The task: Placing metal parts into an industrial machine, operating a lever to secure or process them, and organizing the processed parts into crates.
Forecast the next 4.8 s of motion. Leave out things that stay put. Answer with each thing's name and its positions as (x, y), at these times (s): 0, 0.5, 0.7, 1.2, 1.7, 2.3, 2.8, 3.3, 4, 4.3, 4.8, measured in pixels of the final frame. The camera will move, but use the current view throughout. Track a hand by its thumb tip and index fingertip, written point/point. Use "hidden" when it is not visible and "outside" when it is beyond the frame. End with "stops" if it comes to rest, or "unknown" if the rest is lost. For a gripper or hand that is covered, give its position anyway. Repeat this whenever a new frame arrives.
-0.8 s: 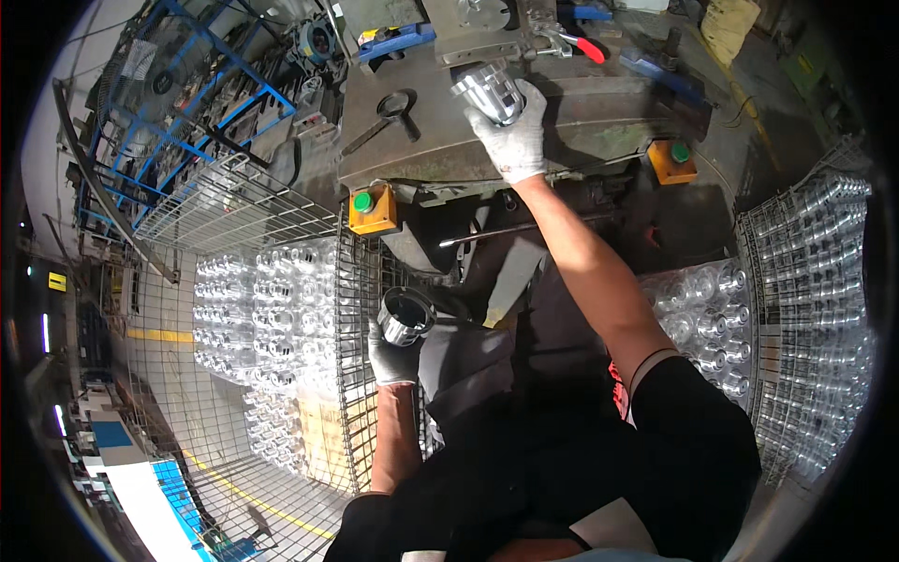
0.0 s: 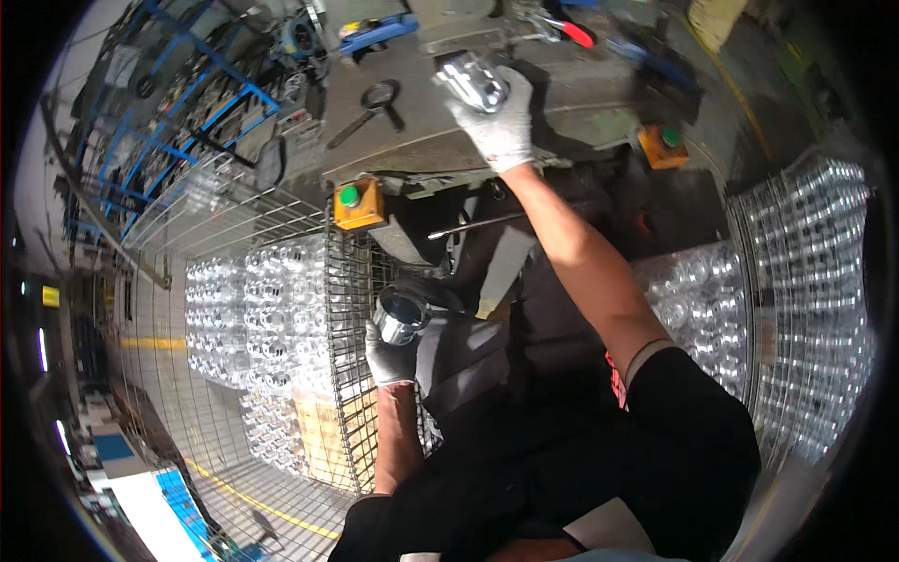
shiny metal piston: (473, 81) (679, 249) (710, 280) (699, 249) (705, 254) hidden hidden hidden hidden hidden hidden
shiny metal piston: (400, 315) (430, 289) (466, 267) (466, 213) (450, 179) (376, 191) (371, 146) (454, 13) outside outside (427, 3)
red-handled clamp lever: (576, 34) (576, 34) (576, 34) (576, 34) (576, 34) (576, 34) (576, 34) (576, 34) (576, 34) (558, 26) (531, 16)
left hand: (365, 322)/(388, 302) (384, 295)/(397, 273) (413, 274)/(428, 257) (432, 239)/(432, 213) (411, 191)/(441, 170) (376, 190)/(407, 159) (373, 151)/(410, 121) (427, 19)/(461, 14) (459, 9)/(477, 16) outside/(465, 9) (444, 21)/(465, 15)
right hand: (450, 106)/(498, 72) (672, 255)/(681, 243) (703, 285)/(725, 279) (686, 251)/(698, 238) (697, 257)/(717, 241) (668, 237)/(685, 219) (647, 228)/(660, 211) (594, 163)/(611, 125) (552, 48)/(572, 15) unknown

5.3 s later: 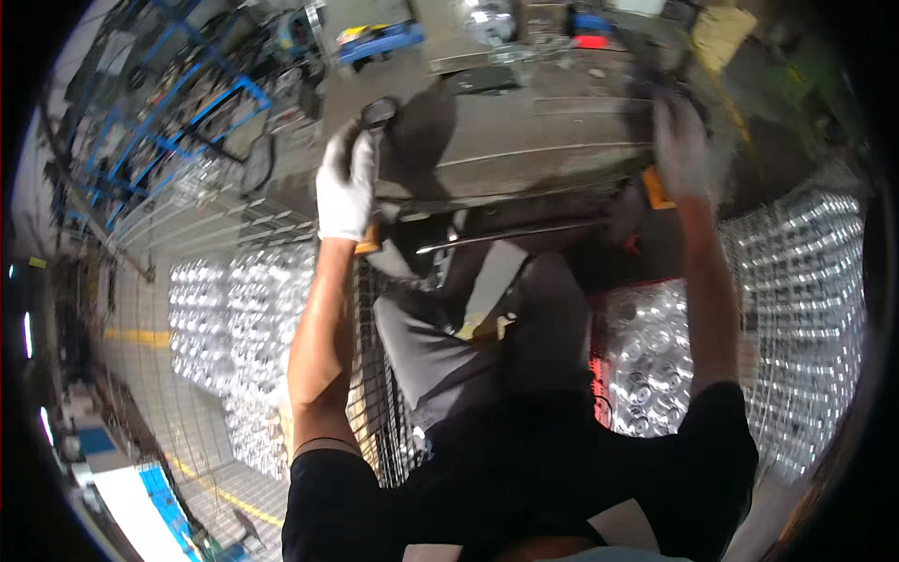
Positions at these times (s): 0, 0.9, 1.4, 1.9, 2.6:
red-handled clamp lever: (591, 42) (591, 42) (591, 42) (646, 65) (636, 84)
left hand: (377, 139)/(368, 122) (462, 268)/(441, 236) (371, 318)/(361, 307) (338, 344)/(333, 342) (297, 266)/(286, 261)
right hand: (661, 104)/(664, 91) (596, 173)/(620, 136) (596, 129)/(616, 97) (641, 62)/(654, 65) (512, 21)/(540, 10)

